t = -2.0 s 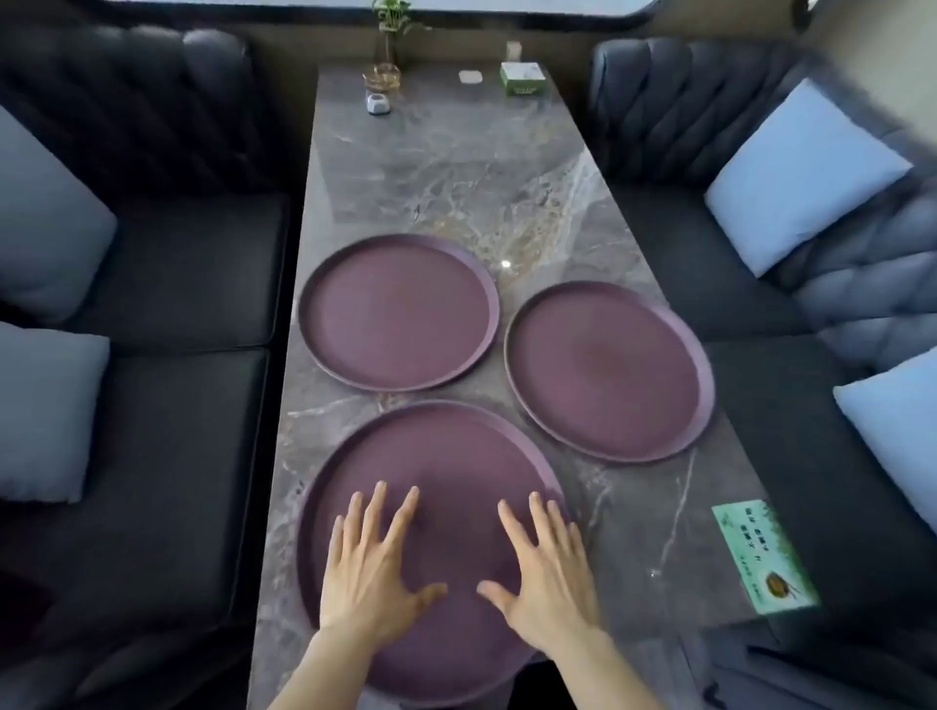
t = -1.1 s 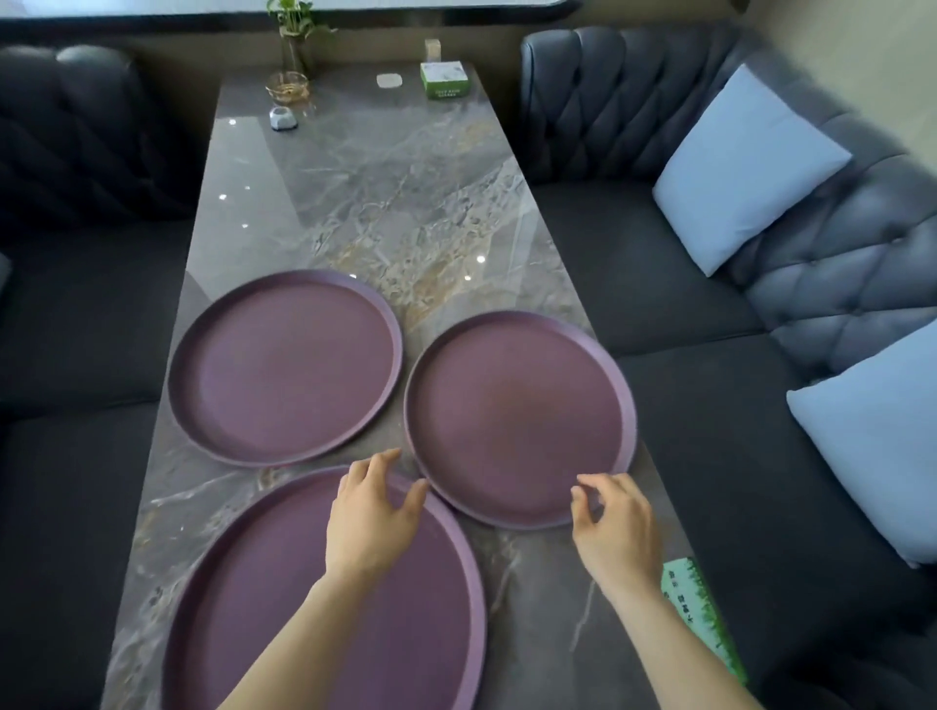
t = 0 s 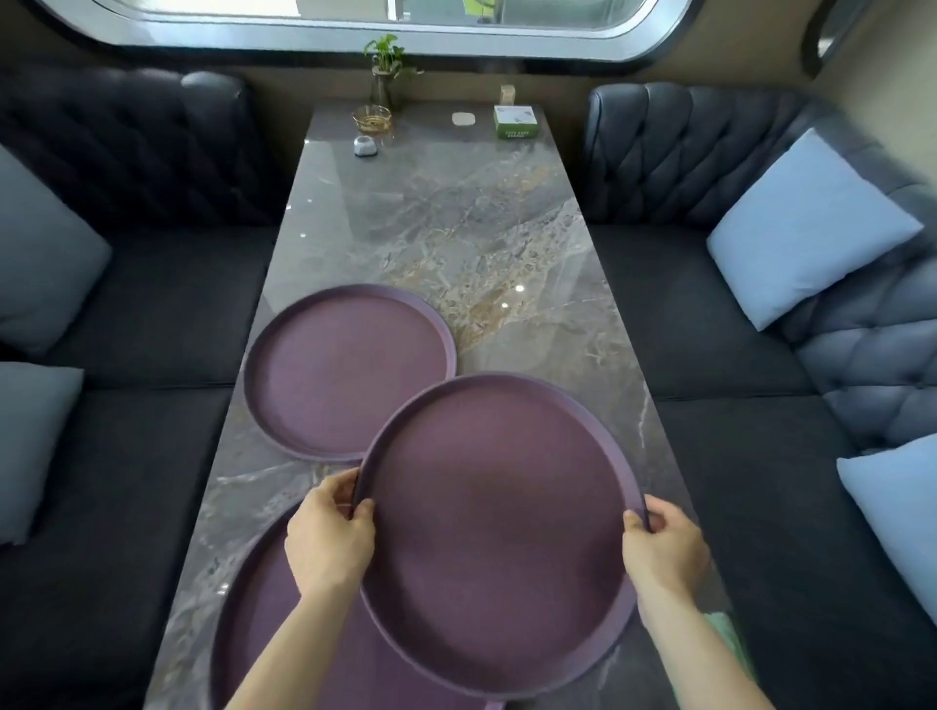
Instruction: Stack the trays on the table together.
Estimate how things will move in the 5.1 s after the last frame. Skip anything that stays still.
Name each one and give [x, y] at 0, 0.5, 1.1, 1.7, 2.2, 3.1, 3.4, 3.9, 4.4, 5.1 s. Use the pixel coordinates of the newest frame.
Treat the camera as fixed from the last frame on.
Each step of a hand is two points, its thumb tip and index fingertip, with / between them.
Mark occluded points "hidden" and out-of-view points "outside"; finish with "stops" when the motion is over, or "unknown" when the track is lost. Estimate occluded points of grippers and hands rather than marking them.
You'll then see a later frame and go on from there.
round purple tray: [501, 533] [392, 623] [387, 629] [395, 627] [396, 635] [396, 635] [396, 635] [396, 635] hidden hidden
round purple tray: [348, 370] [348, 370] [348, 370] [348, 370] [348, 370] [348, 374] [344, 392] [342, 525] [351, 631] [355, 640]
left hand: [367, 503]/[362, 474] [234, 627]/[222, 588] [204, 644]/[210, 600] [207, 641]/[215, 600] [195, 563]/[193, 559] [259, 423]/[255, 399] [226, 436]/[216, 394] [196, 550]/[188, 500] [202, 666]/[207, 601] [202, 678]/[210, 612]
right hand: [631, 515]/[641, 500] [502, 603]/[529, 582] [508, 631]/[515, 593] [515, 635]/[518, 592] [518, 588]/[524, 588] [442, 355]/[469, 346] [457, 369]/[470, 362] [481, 533]/[489, 523] [502, 650]/[506, 640] [506, 662]/[509, 656]

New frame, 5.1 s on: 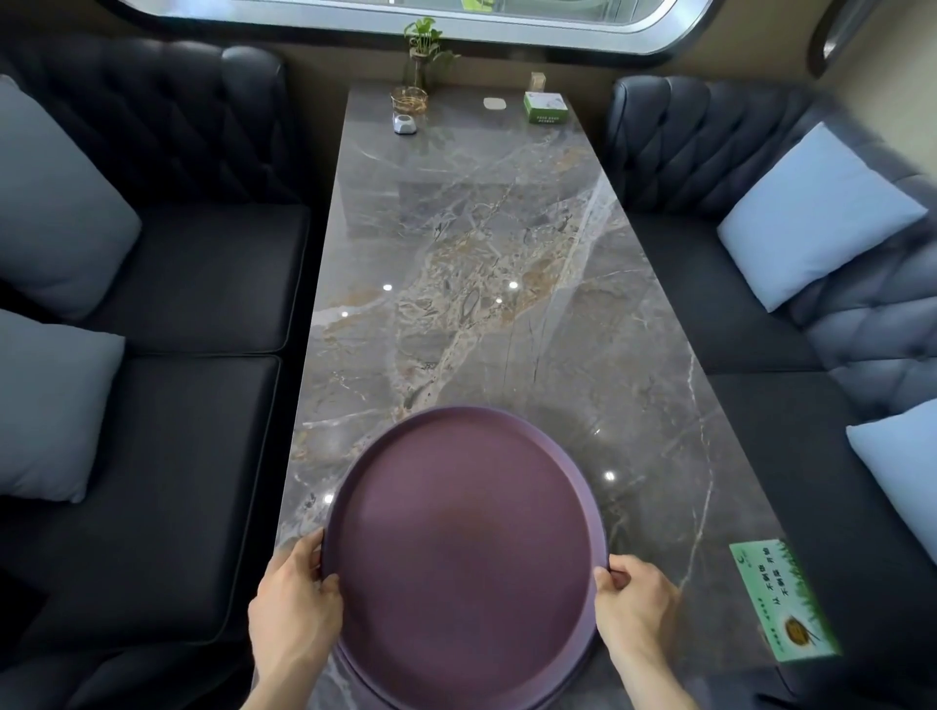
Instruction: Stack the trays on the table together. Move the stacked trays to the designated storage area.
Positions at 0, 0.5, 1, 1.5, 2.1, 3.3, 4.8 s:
round purple tray: [464, 556] [464, 567] [463, 570] [463, 568] [459, 537] [632, 251] hidden
left hand: [332, 587]/[330, 531] [326, 592]/[327, 537] [325, 592]/[325, 539] [323, 592]/[327, 540] [288, 476]/[304, 500] [266, 107]/[282, 42] unknown
right hand: [601, 575]/[603, 570] [605, 580]/[602, 577] [608, 584]/[603, 582] [602, 586]/[606, 583] [595, 494]/[604, 514] outside unknown

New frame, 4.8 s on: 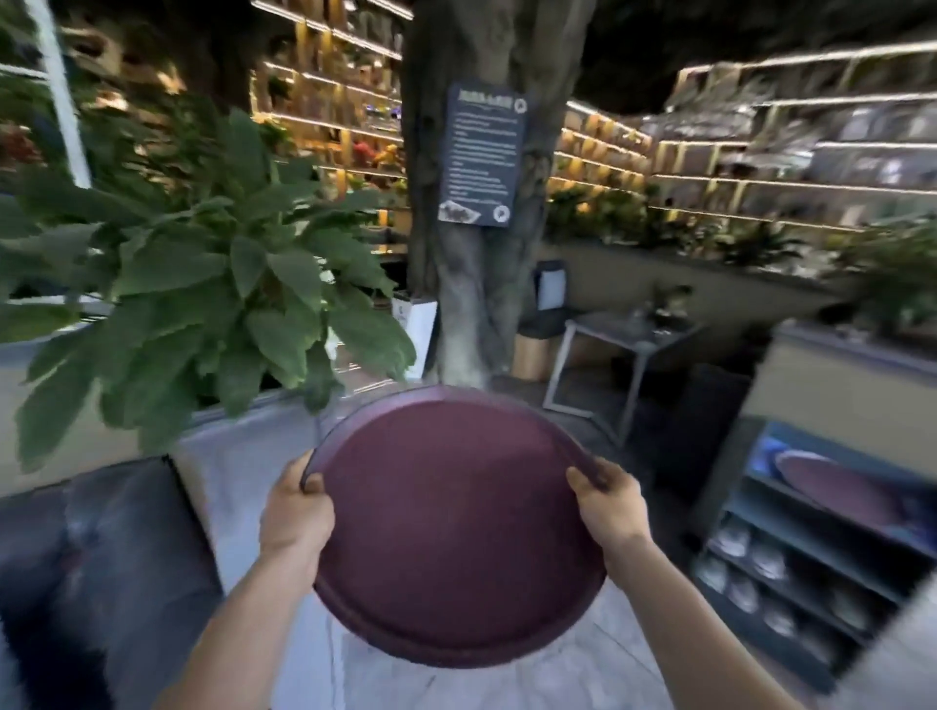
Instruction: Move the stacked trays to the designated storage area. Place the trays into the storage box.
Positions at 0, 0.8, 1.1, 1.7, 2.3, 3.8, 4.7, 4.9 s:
round purple tray: [455, 524] outside outside outside [884, 485] [853, 480] [847, 485] [847, 486]
left hand: [310, 481]/[317, 453] [834, 584]/[826, 556] [901, 609]/[889, 579] [806, 475]/[802, 462] [792, 420]/[793, 414] [796, 455]/[793, 450] stops
right hand: [569, 470]/[581, 460] outside outside outside outside [928, 506]/[929, 503] [923, 510]/[921, 506] [924, 510]/[919, 506]

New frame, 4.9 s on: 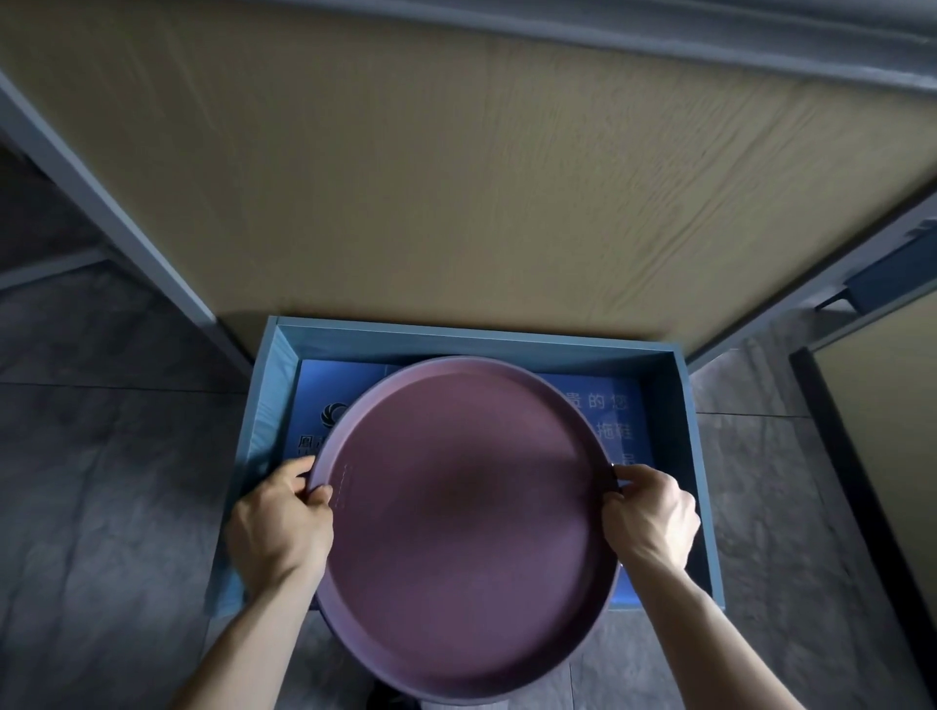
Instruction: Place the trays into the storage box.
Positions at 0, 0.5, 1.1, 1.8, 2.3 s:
left hand: [323, 486]/[313, 461] [323, 484]/[313, 460] [329, 485]/[312, 481] [412, 563]/[363, 480] [446, 593]/[395, 490]
right hand: [619, 504]/[606, 471] [612, 497]/[610, 468] [601, 524]/[614, 476] [519, 580]/[553, 487] [524, 575]/[554, 494]

